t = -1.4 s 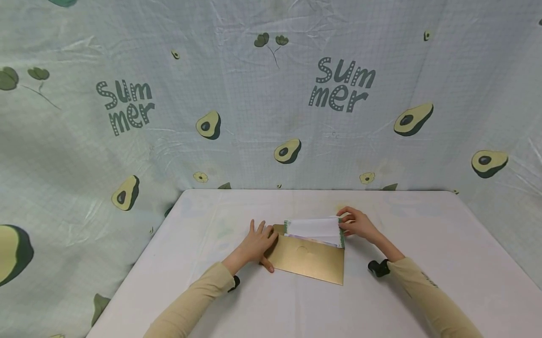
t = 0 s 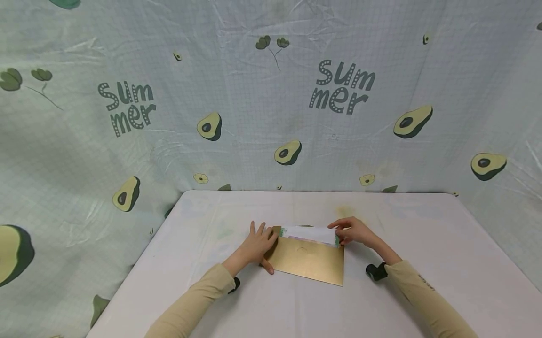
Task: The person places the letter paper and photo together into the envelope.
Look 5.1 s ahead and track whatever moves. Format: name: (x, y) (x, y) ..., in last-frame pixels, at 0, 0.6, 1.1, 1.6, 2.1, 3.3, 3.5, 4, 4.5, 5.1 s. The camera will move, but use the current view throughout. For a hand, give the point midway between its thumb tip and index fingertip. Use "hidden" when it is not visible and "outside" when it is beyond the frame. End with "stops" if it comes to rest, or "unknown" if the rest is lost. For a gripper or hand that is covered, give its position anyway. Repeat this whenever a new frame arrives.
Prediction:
right hand: (329, 229) (328, 236) (327, 243) (325, 244) (326, 246) (325, 242) (328, 241) (335, 242) (344, 245) (353, 248)

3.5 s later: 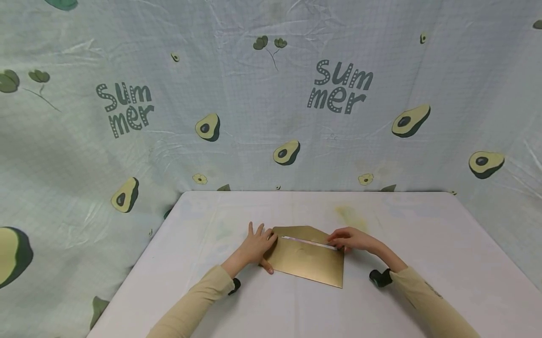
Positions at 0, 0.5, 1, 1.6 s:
right hand: (327, 241) (334, 241) (343, 244) (352, 248)

